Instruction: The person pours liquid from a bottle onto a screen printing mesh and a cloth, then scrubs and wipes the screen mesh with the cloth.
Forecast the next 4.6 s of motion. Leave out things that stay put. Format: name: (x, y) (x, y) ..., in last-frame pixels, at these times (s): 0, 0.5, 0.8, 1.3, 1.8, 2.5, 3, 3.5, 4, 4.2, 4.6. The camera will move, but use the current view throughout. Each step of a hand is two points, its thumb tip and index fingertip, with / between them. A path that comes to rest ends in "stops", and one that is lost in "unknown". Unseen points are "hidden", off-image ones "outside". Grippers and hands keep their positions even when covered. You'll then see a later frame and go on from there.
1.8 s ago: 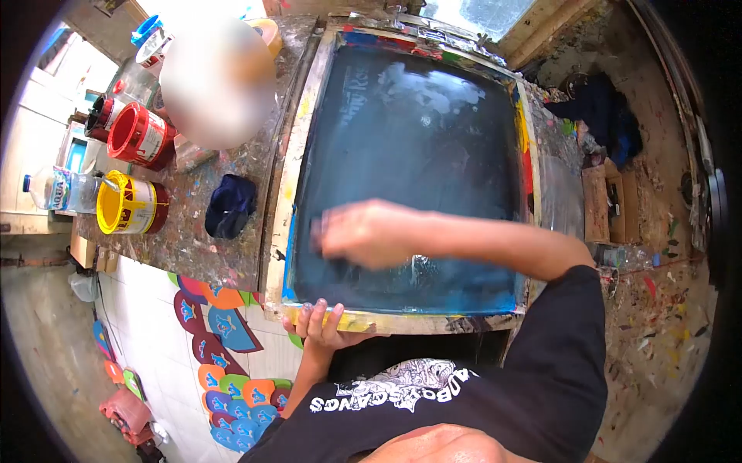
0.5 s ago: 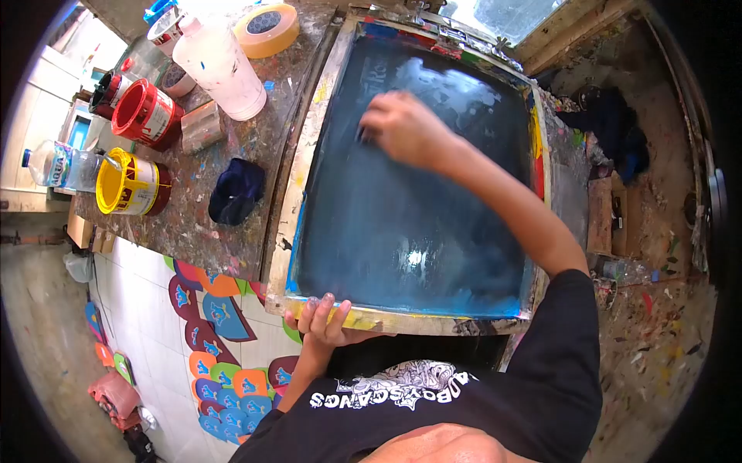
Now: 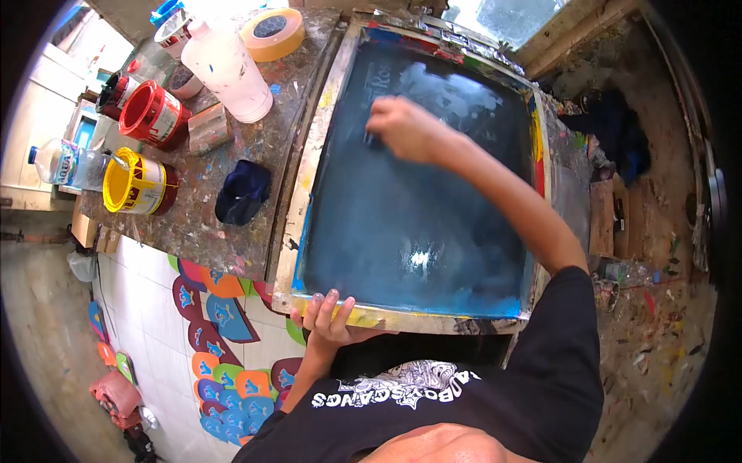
small dark scrubbing cloth: (372, 135) (362, 172) (350, 163) (369, 77) (371, 61) (314, 246) (393, 177) (457, 291) (488, 303) (493, 292) (508, 287)
left hand: (391, 326)/(350, 297) (389, 324)/(351, 301) (382, 328)/(353, 306) (376, 330)/(353, 311) (378, 325)/(355, 305) (379, 321)/(347, 301) (369, 324)/(340, 303) unknown
right hand: (385, 140)/(377, 137) (380, 164)/(364, 163) (364, 160)/(359, 157) (387, 91)/(369, 82) (385, 79)/(364, 69) (346, 263)/(326, 267) (421, 190)/(401, 189) (478, 293)/(466, 295) (494, 307)/(483, 299) (492, 302)/(484, 293) (517, 288)/(508, 280)

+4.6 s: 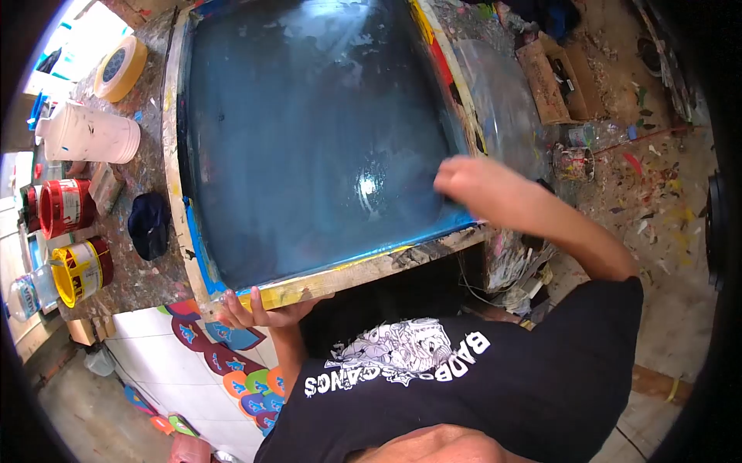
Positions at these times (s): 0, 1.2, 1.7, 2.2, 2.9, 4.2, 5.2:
small dark scrubbing cloth: (448, 194) (374, 103) (388, 45) (358, 34) (293, 21) (206, 66) (199, 80)
left hand: (332, 290)/(248, 287) (319, 304)/(253, 297) (316, 308)/(255, 300) (313, 307)/(257, 300) (312, 308)/(264, 302) (318, 296)/(282, 289) (318, 291)/(291, 283)
right hand: (458, 192)/(443, 186) (400, 114)/(380, 100) (398, 69)/(386, 58) (374, 34)/(367, 32) (312, 41)/(301, 25) (223, 108)/(208, 74) (210, 99)/(205, 71)

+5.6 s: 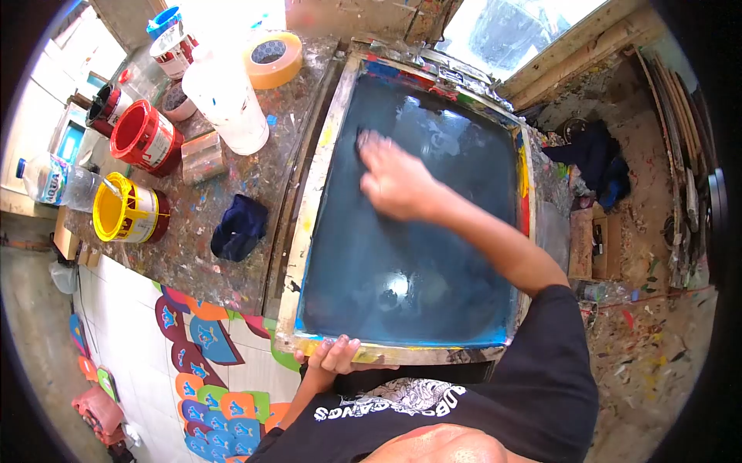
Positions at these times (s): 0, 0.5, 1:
small dark scrubbing cloth: (363, 142) (352, 233) (344, 201)
right hand: (365, 178)/(367, 142) (371, 238)/(355, 200) (376, 218)/(347, 200)

